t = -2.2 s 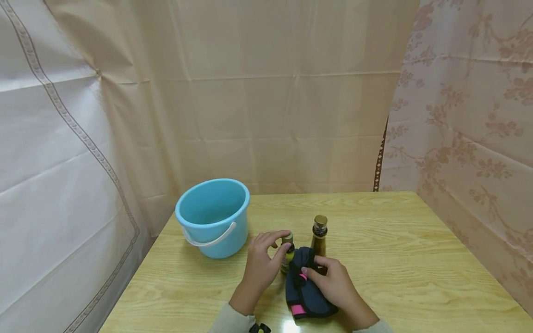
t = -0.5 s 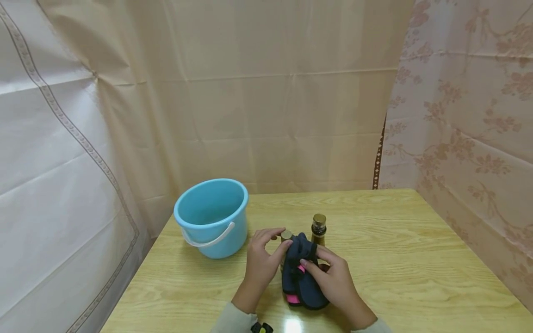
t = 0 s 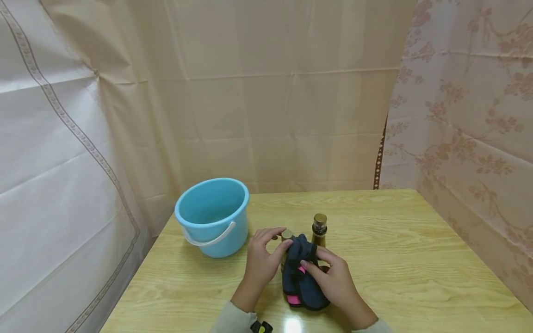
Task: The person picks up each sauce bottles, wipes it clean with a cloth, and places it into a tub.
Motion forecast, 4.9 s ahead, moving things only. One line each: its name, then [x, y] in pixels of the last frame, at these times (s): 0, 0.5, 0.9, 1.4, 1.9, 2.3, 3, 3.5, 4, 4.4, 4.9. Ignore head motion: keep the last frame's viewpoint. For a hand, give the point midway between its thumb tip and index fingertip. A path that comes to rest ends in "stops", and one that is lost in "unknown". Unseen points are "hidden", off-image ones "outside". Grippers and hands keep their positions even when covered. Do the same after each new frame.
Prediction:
dark cloth with pink patches: [301, 274] [303, 277] [304, 282] [306, 284] [306, 285] [305, 283] [302, 274] [302, 276] [304, 277] [305, 284] [306, 284]

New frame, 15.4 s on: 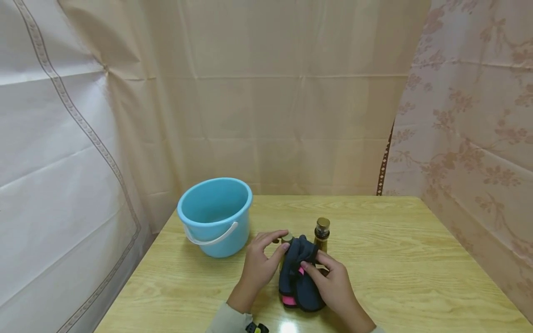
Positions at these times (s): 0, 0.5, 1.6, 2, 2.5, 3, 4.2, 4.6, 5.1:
dark cloth with pink patches: [300, 275] [300, 276] [301, 284] [301, 286] [301, 284] [300, 279] [300, 279] [301, 283] [301, 286]
right hand: [302, 257] [302, 257] [302, 265] [301, 266] [302, 264] [302, 261] [303, 262] [302, 264] [302, 269]

